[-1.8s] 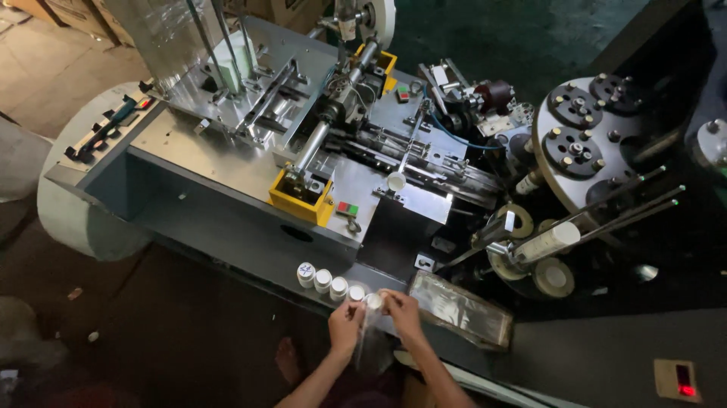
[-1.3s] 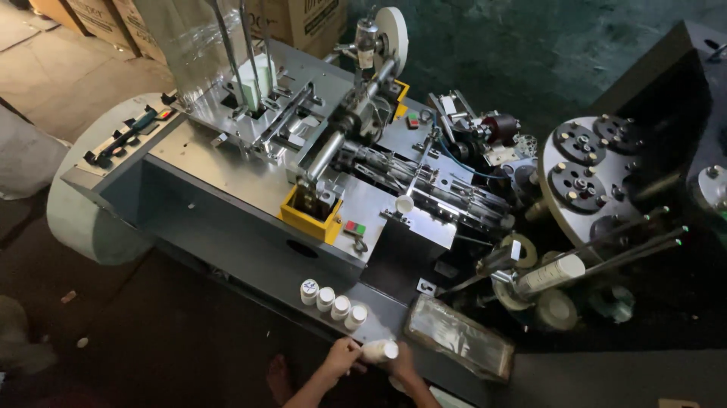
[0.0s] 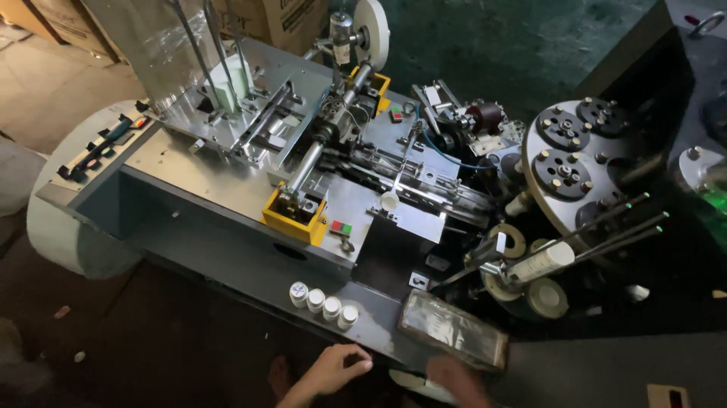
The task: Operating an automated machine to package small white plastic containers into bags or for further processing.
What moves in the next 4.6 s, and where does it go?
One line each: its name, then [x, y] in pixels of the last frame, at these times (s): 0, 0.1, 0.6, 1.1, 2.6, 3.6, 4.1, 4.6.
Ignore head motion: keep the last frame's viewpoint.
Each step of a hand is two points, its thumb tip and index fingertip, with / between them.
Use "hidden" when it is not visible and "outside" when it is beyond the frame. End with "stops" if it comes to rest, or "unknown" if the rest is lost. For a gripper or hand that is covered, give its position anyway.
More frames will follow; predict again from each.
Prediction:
stack of white paper cups: [348, 316] [348, 316] [348, 316] [348, 316] [361, 340] [398, 378] hidden hidden
clear plastic bag: hidden hidden [413, 324] [380, 335] [360, 345] [392, 366] hidden hidden
left hand: [370, 366]/[368, 362] [367, 373]/[366, 370] [366, 351]/[362, 339] [366, 336]/[359, 345] [343, 335]/[342, 335] [390, 342]/[387, 341] [370, 357]/[369, 354] [374, 348]/[374, 338]
right hand: [430, 371]/[430, 365] [432, 337]/[432, 332] [421, 325]/[425, 329] [384, 342]/[387, 325] [367, 338]/[369, 336] [390, 368]/[391, 355] [427, 360]/[429, 352] [433, 312]/[435, 317]

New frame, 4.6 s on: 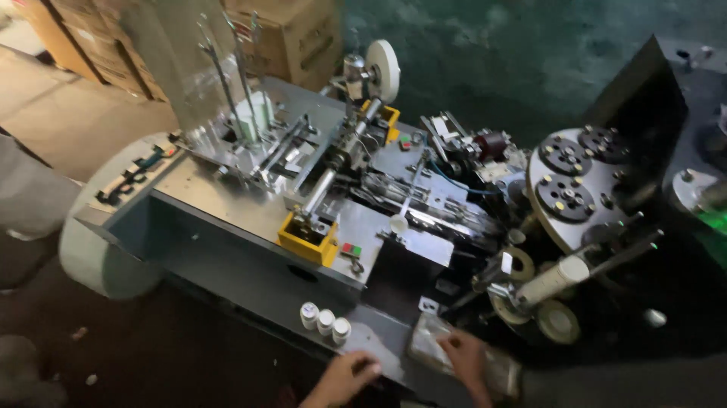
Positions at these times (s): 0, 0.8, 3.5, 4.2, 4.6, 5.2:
clear plastic bag: [434, 340] [377, 354] hidden hidden hidden hidden
left hand: [381, 373]/[381, 363] [356, 333]/[353, 352] [359, 376]/[356, 374] [379, 360]/[378, 355] [367, 378]/[365, 370] [376, 365]/[369, 343]
right hand: [441, 337]/[443, 342] [398, 349]/[398, 338] [440, 369]/[440, 366] [433, 333]/[441, 334] [448, 337]/[450, 336] [431, 342]/[435, 346]

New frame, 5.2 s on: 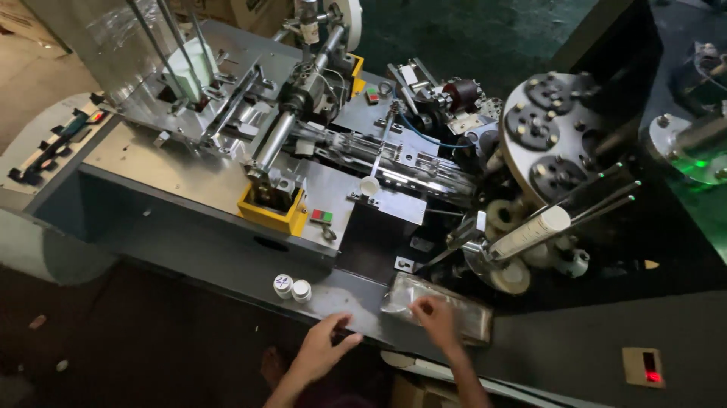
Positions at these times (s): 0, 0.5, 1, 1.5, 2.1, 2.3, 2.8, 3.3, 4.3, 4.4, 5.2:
clear plastic bag: [403, 303] [365, 327] [363, 330] [365, 326] [360, 327] [354, 331] [354, 333] [356, 339] [352, 336] [351, 338] [326, 339]
left hand: [357, 336]/[349, 314] [354, 321]/[348, 329] [351, 316]/[354, 326] [329, 345]/[327, 349] [336, 360]/[326, 341] [348, 353]/[348, 318] [333, 325]/[343, 325] [346, 337]/[344, 323] [342, 316]/[338, 336] [346, 317]/[339, 337] [305, 313]/[311, 312]
right hand: [411, 306]/[414, 309] [379, 322]/[379, 312] [373, 321]/[370, 313] [379, 341]/[380, 321] [372, 328]/[372, 319] [366, 331]/[363, 321] [372, 326]/[376, 311] [361, 329]/[360, 319] [381, 332]/[377, 319] [375, 335]/[369, 322] [335, 301]/[329, 305]

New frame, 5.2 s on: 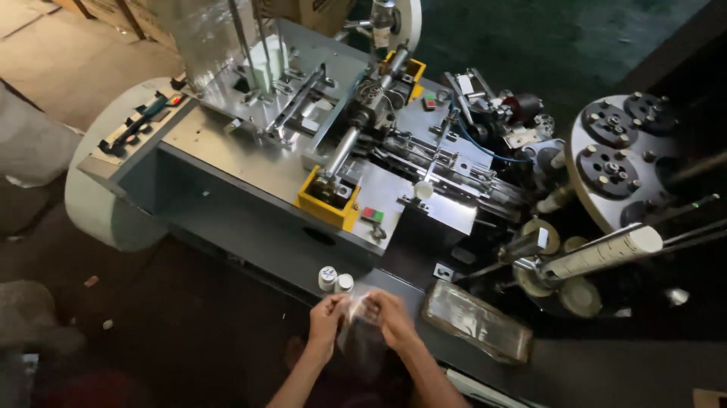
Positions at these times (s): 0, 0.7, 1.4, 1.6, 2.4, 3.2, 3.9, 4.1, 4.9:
stack of white paper cups: [344, 284] [362, 307] [417, 328] [444, 375] hidden hidden hidden hidden hidden
clear plastic bag: [360, 329] [361, 312] [425, 333] [448, 382] hidden hidden hidden hidden hidden
long stack of white paper cups: [602, 254] [602, 254] [602, 254] [602, 254] [602, 254] outside [411, 281] [399, 301] [321, 304]
left hand: [343, 300]/[349, 300] [349, 305]/[348, 304] [382, 301]/[395, 310] [406, 322]/[425, 342] [422, 353]/[424, 339] [383, 324]/[386, 314] [366, 311]/[365, 283] [383, 334]/[383, 304] [322, 320]/[319, 300]
right hand: [373, 294]/[367, 297] [372, 314]/[374, 312] [395, 331]/[394, 328] [415, 343]/[413, 330] [454, 380]/[461, 364] [705, 232]/outside [450, 286]/[455, 268] [391, 314]/[399, 290] [340, 287]/[354, 261]

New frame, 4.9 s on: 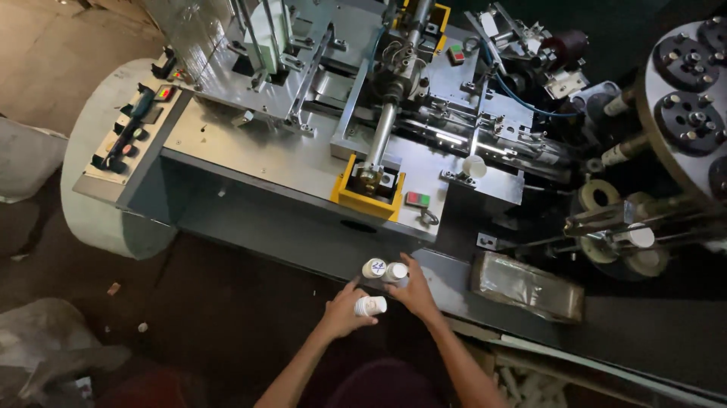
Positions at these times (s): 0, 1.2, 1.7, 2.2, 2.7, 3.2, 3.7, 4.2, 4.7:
long stack of white paper cups: [370, 306] [364, 307] [434, 289] [481, 188] [430, 306] [411, 274] [403, 273] stops
short stack of white paper cups: [640, 238] [640, 238] [640, 238] [640, 238] [640, 238] [640, 238] [640, 238] [712, 226] [449, 290]
left hand: [374, 322]/[367, 300] [371, 324]/[364, 304] [396, 334]/[386, 290] [410, 331]/[402, 307] [420, 325]/[410, 286] [397, 324]/[388, 304] [391, 323]/[383, 305] [429, 338]/[426, 319] [439, 331]/[424, 289]
right hand: [388, 285]/[398, 255] [388, 293]/[402, 276] [415, 300]/[421, 280] [459, 192]/[472, 170] [418, 321]/[414, 300] [399, 281]/[409, 262] [459, 283]/[465, 267] [691, 222]/outside [458, 301]/[452, 271]

